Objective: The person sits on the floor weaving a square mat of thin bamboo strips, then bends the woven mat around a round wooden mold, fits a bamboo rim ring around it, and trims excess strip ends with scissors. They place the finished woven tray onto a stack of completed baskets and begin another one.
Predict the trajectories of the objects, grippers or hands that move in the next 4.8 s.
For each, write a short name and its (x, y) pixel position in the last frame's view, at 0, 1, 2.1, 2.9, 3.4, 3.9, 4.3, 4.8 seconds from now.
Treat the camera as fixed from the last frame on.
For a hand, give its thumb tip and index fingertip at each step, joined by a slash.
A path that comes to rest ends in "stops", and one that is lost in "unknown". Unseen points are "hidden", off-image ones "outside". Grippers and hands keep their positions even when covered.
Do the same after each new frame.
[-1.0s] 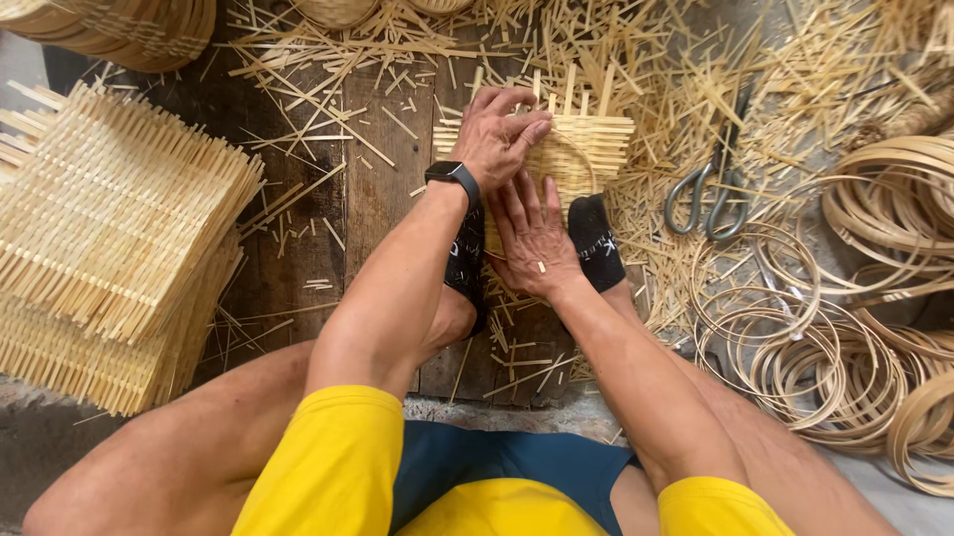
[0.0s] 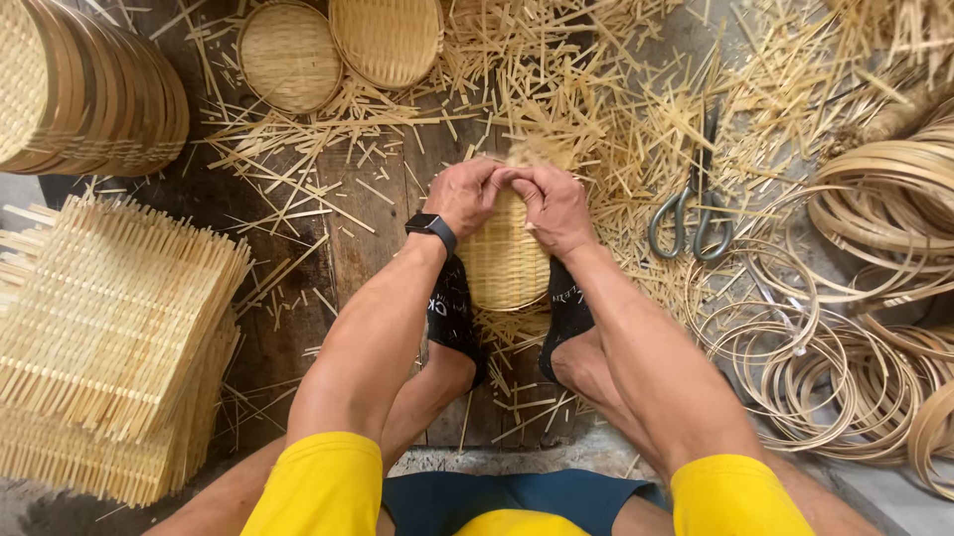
round wooden mold: hidden (508, 216) (505, 230) (506, 236) (516, 228) stops
large metal scissors: (698, 186) (698, 186) (687, 245) (638, 260) (628, 267) (623, 253) (609, 255) (621, 232)
left hand: (510, 169)/(508, 167) (496, 265)/(517, 256) (541, 268)/(514, 196) (520, 286)/(538, 230) (545, 268)/(519, 199) (558, 258)/(517, 201) (567, 255)/(517, 201) (554, 264)/(525, 199)
right hand: (512, 183)/(508, 177) (728, 222)/(726, 216) (652, 266)/(637, 269) (598, 276)/(592, 287) (611, 291)/(645, 266) (618, 277)/(653, 275) (612, 278)/(648, 280) (635, 233)/(651, 240)

